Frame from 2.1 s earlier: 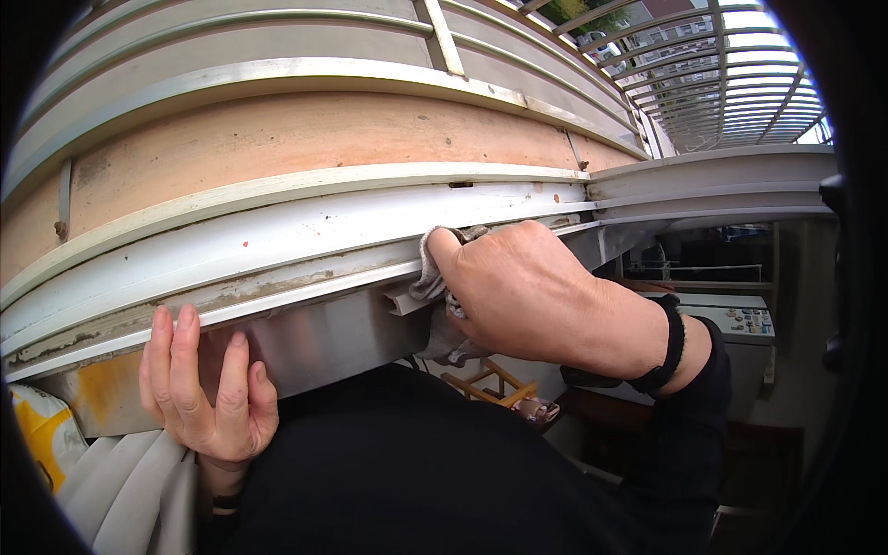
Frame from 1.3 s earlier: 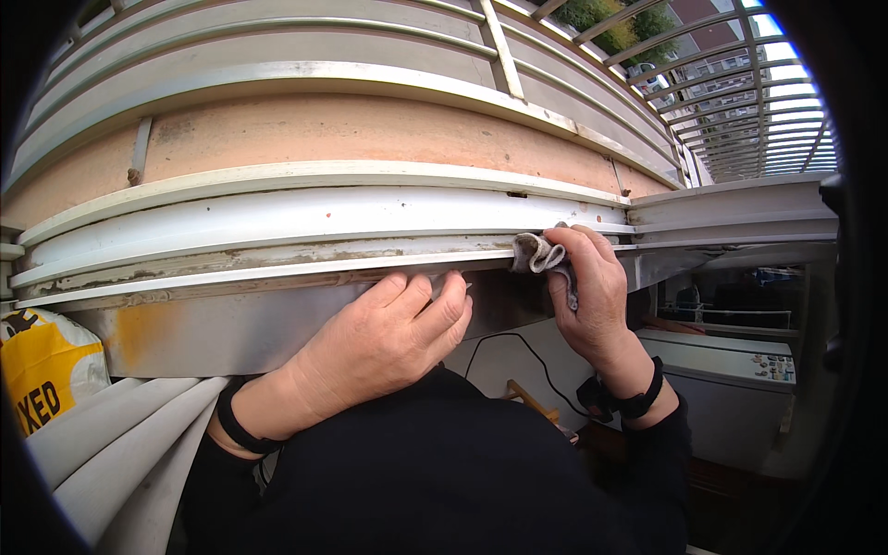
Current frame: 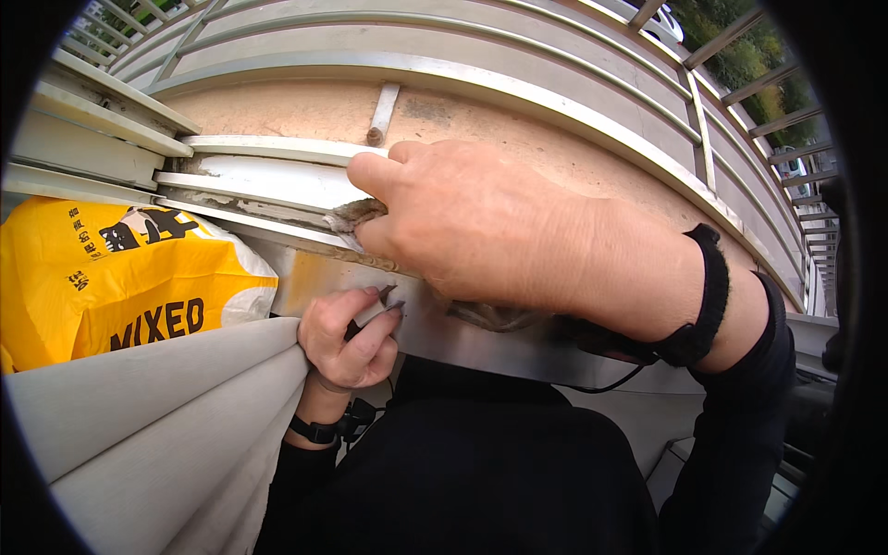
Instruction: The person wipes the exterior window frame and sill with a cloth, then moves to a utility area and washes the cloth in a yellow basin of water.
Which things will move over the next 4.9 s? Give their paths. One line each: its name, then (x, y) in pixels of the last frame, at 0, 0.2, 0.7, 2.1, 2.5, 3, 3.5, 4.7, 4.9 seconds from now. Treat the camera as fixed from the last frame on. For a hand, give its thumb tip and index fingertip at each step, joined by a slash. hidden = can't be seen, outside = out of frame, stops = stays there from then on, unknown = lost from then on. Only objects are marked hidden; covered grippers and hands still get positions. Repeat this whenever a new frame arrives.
grey cleaning cloth: (355, 219) (627, 285) (677, 373) (671, 375) (682, 373) (680, 381) (674, 359) stops
small grey window track piece: (375, 309) (370, 310) (360, 305) (362, 303) (338, 303) (348, 313) (332, 289) stops
left hand: (379, 321)/(396, 308) (371, 322)/(390, 308) (356, 319)/(371, 305) (352, 317)/(347, 291) (323, 318)/(315, 290) (331, 332)/(329, 304) (328, 293)/(323, 258) (330, 277)/(323, 240) (323, 292)/(309, 252)
right hand: (424, 245)/(404, 231) (656, 314)/(630, 296) (680, 380)/(688, 362) (672, 385)/(684, 364) (678, 380)/(689, 361) (681, 383)/(693, 363) (672, 376)/(687, 359) stops

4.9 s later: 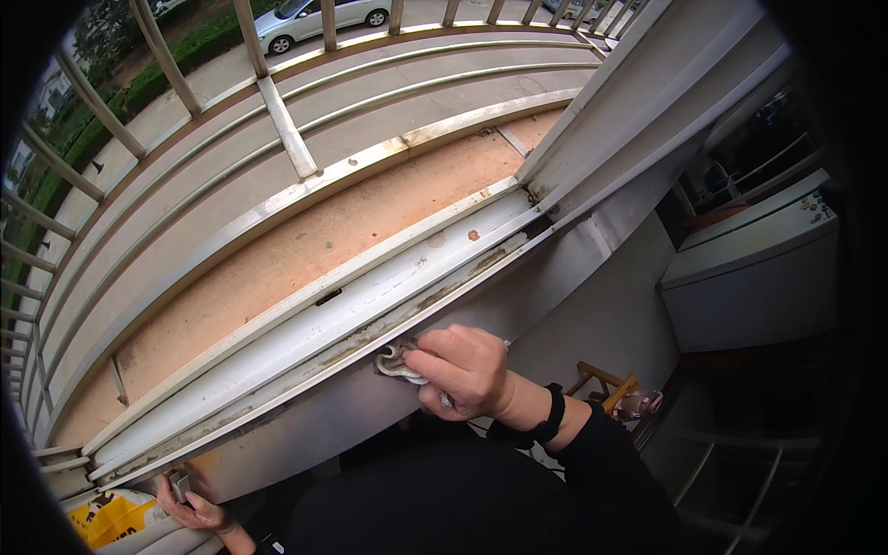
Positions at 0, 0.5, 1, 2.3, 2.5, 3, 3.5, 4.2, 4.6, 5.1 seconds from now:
grey cleaning cloth: (400, 362) (416, 353) (435, 335) (516, 274) (646, 262) (517, 273) (595, 213) (612, 187) stops
small grey window track piece: (180, 486) (183, 479) (157, 479) (167, 464) (168, 458) (164, 457) (242, 430) hidden hidden hidden
left hand: (184, 490)/(160, 474) (189, 477)/(163, 467) (158, 474)/(150, 469) (172, 460)/(159, 453) (170, 448)/(154, 443) (160, 442)/(144, 437) (245, 420)/(225, 411) (483, 207)/(483, 193) (494, 208)/(491, 196) (486, 216)/(477, 208)
right hand: (430, 376)/(413, 357) (440, 351)/(417, 338) (464, 343)/(445, 325) (525, 301)/(521, 281) (634, 264)/(638, 247) (523, 279)/(522, 269) (584, 235)/(584, 232) (613, 194)/(614, 183) stops

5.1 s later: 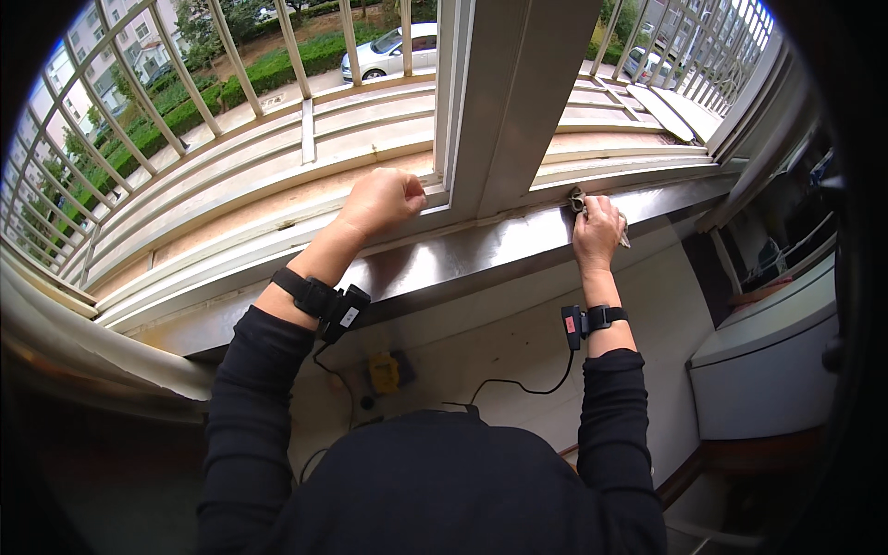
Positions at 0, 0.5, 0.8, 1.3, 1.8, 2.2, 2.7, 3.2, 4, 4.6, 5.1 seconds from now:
grey cleaning cloth: (580, 204) (579, 207) (503, 232) (575, 217) (684, 195) (612, 225) (696, 194) (727, 192) (698, 208) (699, 260) (712, 325)
left hand: (419, 201)/(417, 196) (393, 204)/(389, 172) (367, 241)/(339, 204) (353, 248)/(322, 204) (337, 261)/(305, 221) (449, 252)/(415, 210) (604, 231)/(595, 199) (627, 218)/(617, 199) (642, 226)/(633, 204) (634, 239)/(628, 218) (676, 227)/(680, 217)
right hand: (583, 213)/(583, 203) (582, 219)/(581, 207) (474, 259)/(473, 252) (568, 238)/(565, 222) (680, 204)/(679, 199) (612, 241)/(616, 237) (698, 200)/(697, 194) (728, 194)/(727, 191) (695, 215)/(695, 206) (705, 254)/(700, 245) (723, 323)/(717, 314)

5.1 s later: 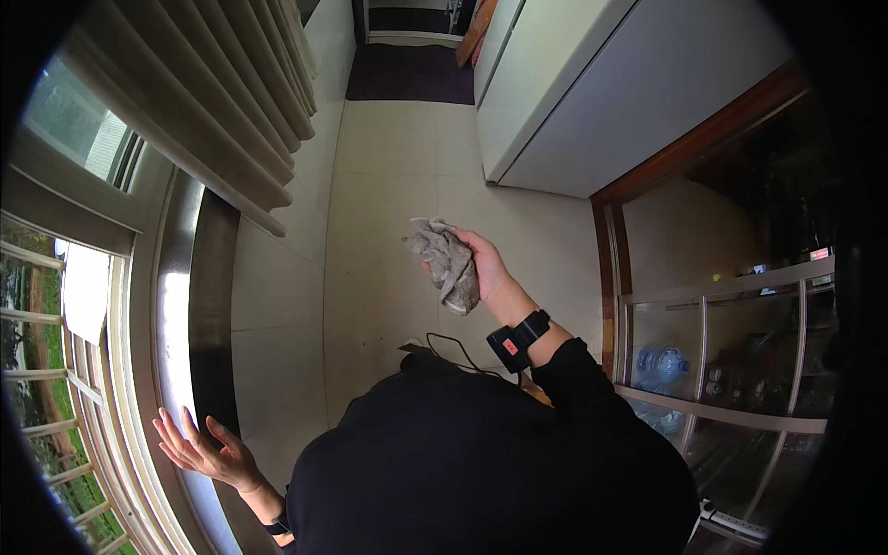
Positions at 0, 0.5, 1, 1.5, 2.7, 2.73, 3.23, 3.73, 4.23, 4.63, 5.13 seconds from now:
grey cleaning cloth: (444, 261) (515, 229) (495, 119) (482, 48) outside outside outside outside outside outside outside
left hand: (201, 420)/(182, 407) (321, 266)/(318, 267) (351, 131)/(364, 113) (327, 153)/(328, 152) (346, 23)/(344, 29) (347, 21)/(345, 27) (342, 8)/(340, 13) outside outside outside outside
right hand: (461, 227)/(433, 226) (525, 207)/(507, 205) (502, 106)/(490, 105) (486, 37)/(478, 35) outside outside outside outside outside outside outside

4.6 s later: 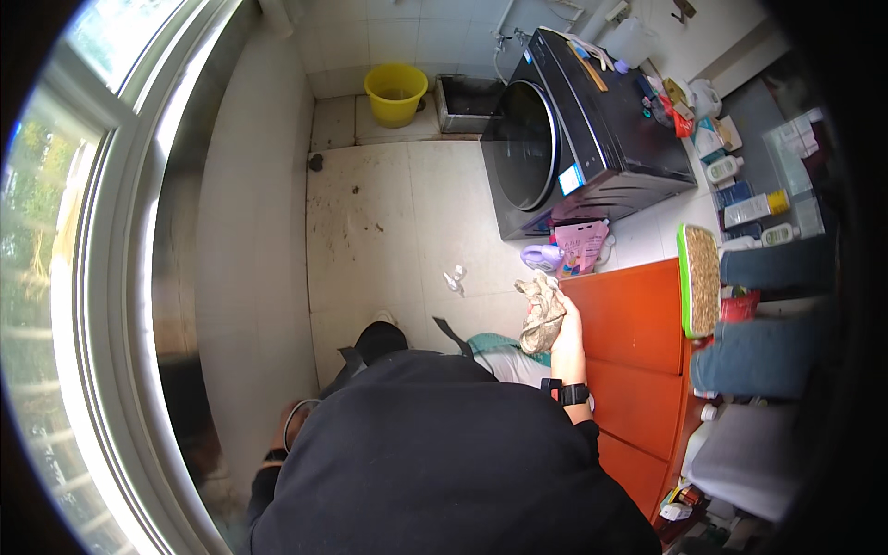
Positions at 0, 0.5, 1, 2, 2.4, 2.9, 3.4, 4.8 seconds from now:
grey cleaning cloth: (541, 312) (499, 180) (463, 103) (400, 99) (398, 122) (404, 123) (402, 110) (407, 115)
left hand: (306, 406)/(306, 399) (340, 257)/(343, 256) (404, 165)/(403, 173) (390, 111)/(389, 112) (401, 112)/(396, 122) (401, 115)/(400, 123) (390, 112)/(397, 113) (389, 116)/(395, 123)
right hand: (556, 291)/(539, 286) (512, 160)/(497, 159) (473, 88)/(463, 90) (412, 88)/(412, 92) (405, 116)/(410, 112) (410, 120)/(413, 116) (400, 110)/(398, 111) (414, 111)/(416, 108)

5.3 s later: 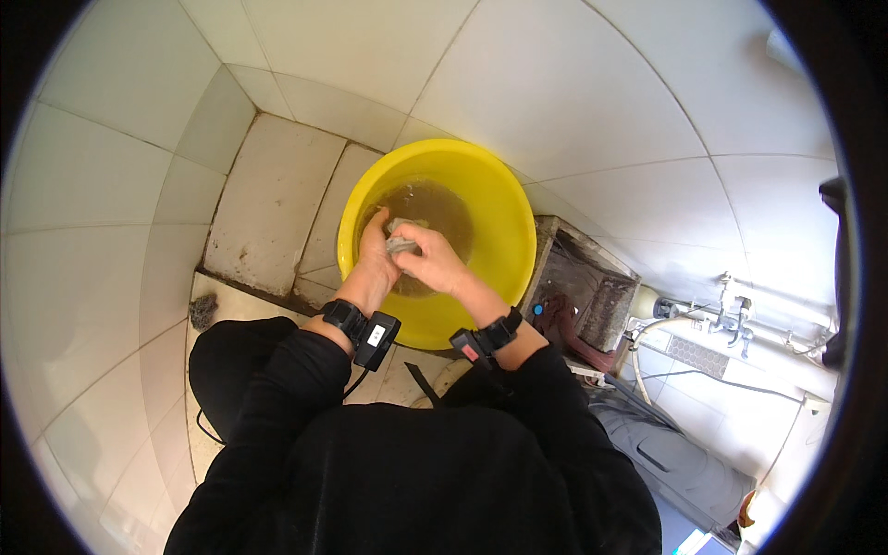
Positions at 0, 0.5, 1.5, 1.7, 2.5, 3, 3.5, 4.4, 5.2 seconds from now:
grey cleaning cloth: (402, 239) (402, 249) (433, 262) (426, 238) (420, 231) (433, 263) (427, 252) (407, 236) (409, 242)
left hand: (378, 208)/(400, 217) (396, 221)/(410, 229) (410, 216)/(427, 230) (379, 213)/(387, 228) (398, 208)/(422, 213) (416, 224)/(431, 229) (408, 218)/(423, 221) (382, 233)/(382, 239) (393, 223)/(408, 229)
right hand: (399, 255)/(393, 248) (401, 244)/(407, 253) (431, 224)/(433, 232) (449, 232)/(458, 228) (409, 247)/(419, 256) (430, 225)/(432, 240) (425, 215)/(427, 231) (412, 229)/(411, 223) (404, 248)/(412, 253)

